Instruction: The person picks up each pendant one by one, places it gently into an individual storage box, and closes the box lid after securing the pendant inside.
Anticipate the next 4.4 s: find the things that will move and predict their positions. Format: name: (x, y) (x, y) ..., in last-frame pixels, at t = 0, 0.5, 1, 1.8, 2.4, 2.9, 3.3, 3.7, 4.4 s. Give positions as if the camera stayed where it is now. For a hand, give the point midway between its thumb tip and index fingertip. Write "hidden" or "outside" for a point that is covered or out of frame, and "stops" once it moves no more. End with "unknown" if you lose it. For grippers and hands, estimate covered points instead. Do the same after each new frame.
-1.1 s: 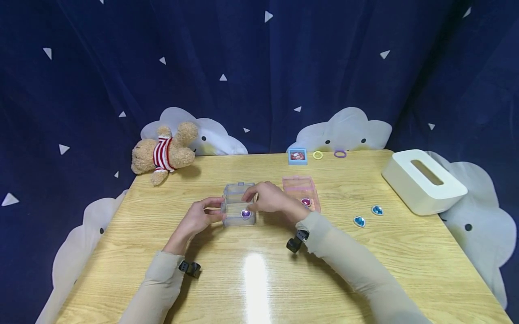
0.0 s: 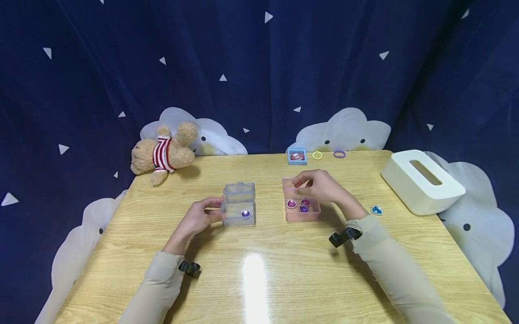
turquoise gem pendant: (376, 211) (376, 211) (376, 211) (376, 211) (377, 208) (376, 208) (375, 207) (367, 200) (336, 190)
right hand: (296, 188) (320, 187) (340, 190) (369, 201) (375, 208) (375, 209) (374, 208) (366, 200) (337, 190)

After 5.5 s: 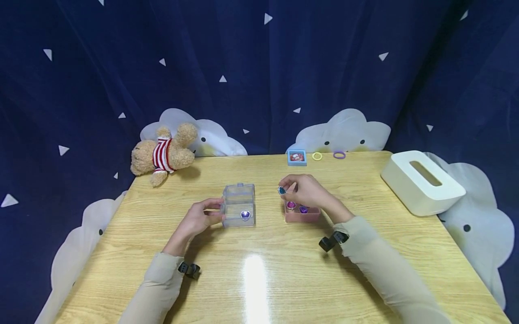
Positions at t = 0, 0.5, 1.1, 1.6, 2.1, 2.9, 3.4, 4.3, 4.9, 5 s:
turquoise gem pendant: (281, 190) (265, 194) (249, 200) (244, 204) (243, 207) (239, 209) stops
right hand: (283, 192) (266, 196) (250, 201) (245, 206) (244, 208) (244, 211) (246, 206) (274, 197) (304, 197) (310, 197)

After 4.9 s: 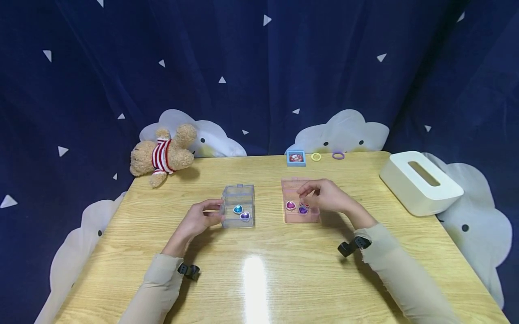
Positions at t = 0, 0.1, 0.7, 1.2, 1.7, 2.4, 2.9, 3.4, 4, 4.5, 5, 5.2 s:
turquoise teardrop gem pendant: (357, 223) (357, 223) (357, 223) (357, 223) (357, 221) (357, 220) (355, 213) (345, 199) (318, 189) (293, 191) (267, 198) (259, 199)
right hand: (303, 198) (309, 198) (340, 203) (354, 215) (357, 221) (358, 221) (355, 214) (346, 201) (321, 192) (296, 194) (269, 199) (261, 200)

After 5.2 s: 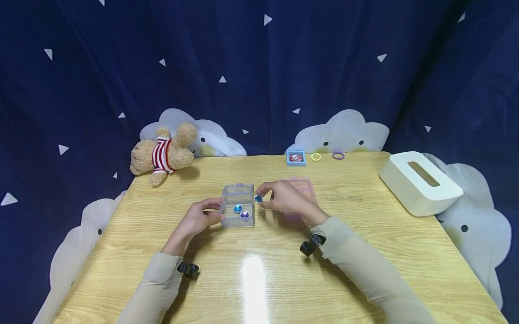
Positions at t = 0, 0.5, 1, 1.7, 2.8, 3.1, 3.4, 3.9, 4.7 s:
turquoise teardrop gem pendant: (259, 198) (245, 205) (238, 210) (236, 220) stops
right hand: (260, 199) (246, 206) (242, 211) (242, 214) (247, 199) (251, 192) stops

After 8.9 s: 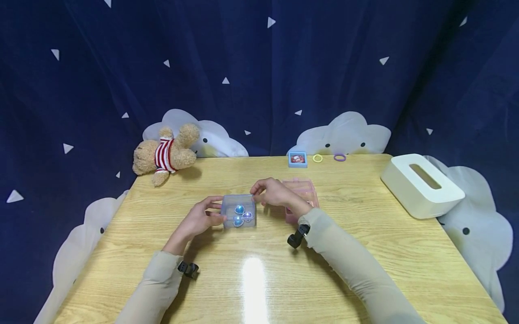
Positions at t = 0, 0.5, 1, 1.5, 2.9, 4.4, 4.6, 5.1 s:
left hand: (227, 207) (227, 207) (228, 207) (228, 207) (271, 197) (291, 206) stops
right hand: (254, 197) (254, 198) (254, 199) (256, 196) (306, 176) (315, 184) (316, 182) (317, 180)

